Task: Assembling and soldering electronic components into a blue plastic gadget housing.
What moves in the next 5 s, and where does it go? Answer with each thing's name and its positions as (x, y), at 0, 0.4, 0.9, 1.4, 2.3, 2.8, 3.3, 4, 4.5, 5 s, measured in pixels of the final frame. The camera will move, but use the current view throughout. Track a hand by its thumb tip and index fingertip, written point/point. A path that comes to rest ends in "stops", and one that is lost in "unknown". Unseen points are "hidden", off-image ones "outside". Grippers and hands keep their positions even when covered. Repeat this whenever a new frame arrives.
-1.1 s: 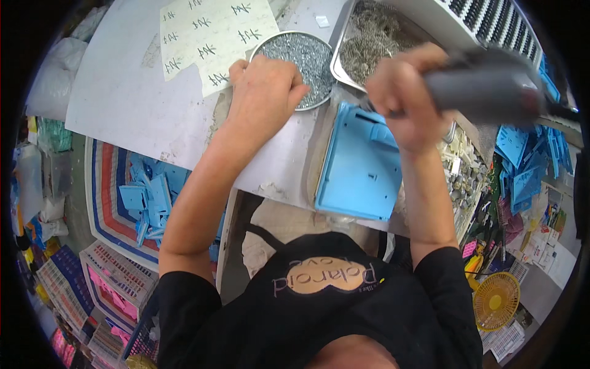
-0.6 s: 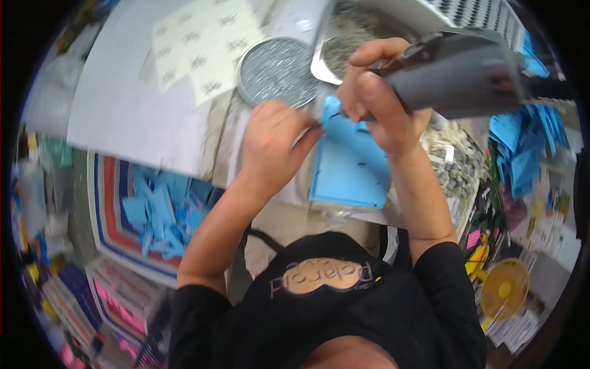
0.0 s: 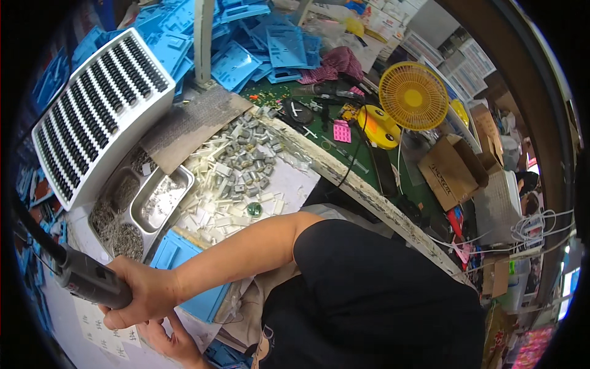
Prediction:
gray electric screwdriver: (92, 280) (110, 229) (132, 295) (157, 313) (199, 331) (184, 179) (208, 211) (186, 136) (144, 130) (144, 130)
closed blue plastic gadget housing: (189, 275) (189, 275) (189, 275) (189, 275) (189, 275) (187, 272) (188, 275) outside hidden hidden
left hand: (159, 311)/(152, 308) (132, 294)/(126, 294) (131, 283)/(129, 286) (184, 314)/(178, 315) (210, 321)/(198, 305) (198, 276)/(189, 262) (200, 277)/(189, 263) outside (69, 288)/(59, 283) (73, 278)/(62, 268)
right hand: (115, 324)/(115, 312) (111, 296)/(112, 289) (143, 332)/(140, 318) (166, 344)/(158, 325) (198, 356)/(192, 342) (161, 218)/(155, 215) (183, 251)/(189, 242) (165, 179)/(159, 173) (161, 195)/(151, 138) (171, 258)/(149, 245)

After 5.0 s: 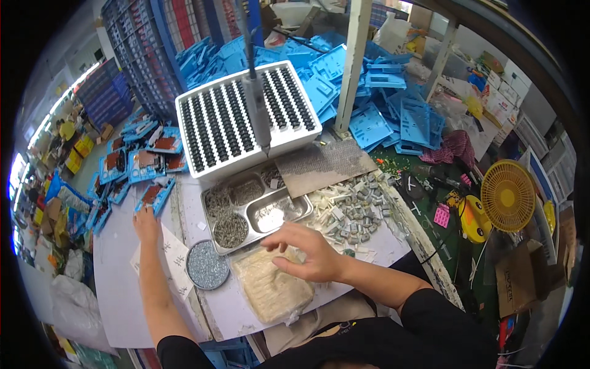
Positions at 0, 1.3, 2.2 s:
open blue housing with brown circuit board: (154, 196) (267, 279) (266, 278)
left hand: (157, 221)/(151, 208) (285, 312)/(279, 306) (294, 285)/(279, 267)
right hand: (280, 257)/(269, 240) (293, 266)/(309, 262) (306, 263)/(299, 259)

